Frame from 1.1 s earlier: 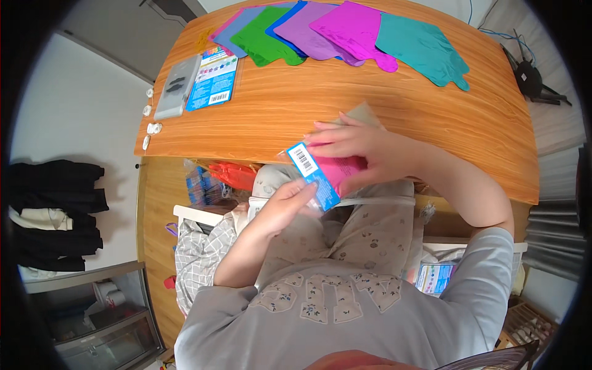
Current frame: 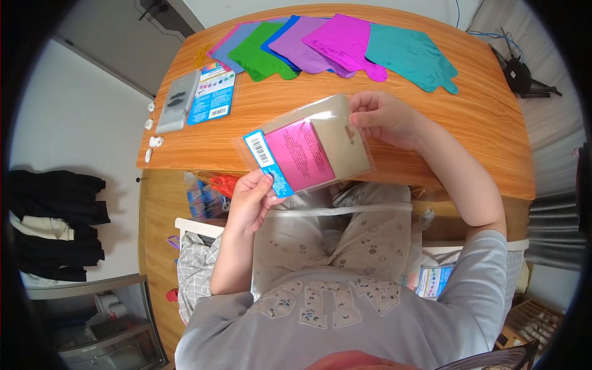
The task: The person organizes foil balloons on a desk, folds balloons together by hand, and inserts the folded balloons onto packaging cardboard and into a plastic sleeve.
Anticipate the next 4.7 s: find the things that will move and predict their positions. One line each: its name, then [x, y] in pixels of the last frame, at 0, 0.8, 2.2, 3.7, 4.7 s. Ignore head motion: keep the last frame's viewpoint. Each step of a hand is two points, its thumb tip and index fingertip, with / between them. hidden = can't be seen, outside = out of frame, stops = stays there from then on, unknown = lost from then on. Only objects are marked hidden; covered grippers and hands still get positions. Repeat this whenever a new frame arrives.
pink foil balloon package with cardboard in clear plastic sleeve: [307, 151] [298, 158] [230, 210] [302, 163] [288, 163]
left hand: [266, 174]/[278, 174] [182, 360]/[185, 347] [233, 231]/[233, 210] [322, 198]/[318, 183] [316, 193]/[307, 140]
right hand: [348, 119]/[341, 114] [313, 143]/[302, 131] [176, 156]/[173, 155] [354, 187]/[355, 178] [339, 195]/[335, 181]

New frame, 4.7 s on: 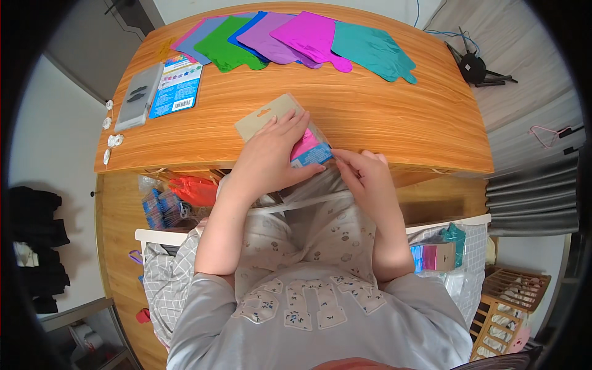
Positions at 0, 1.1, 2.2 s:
pink foil balloon package with cardboard in clear plastic sleeve: [285, 137] [293, 145] [290, 151]
left hand: [315, 167]/[305, 113] [317, 183]/[321, 129] [293, 185]/[291, 141]

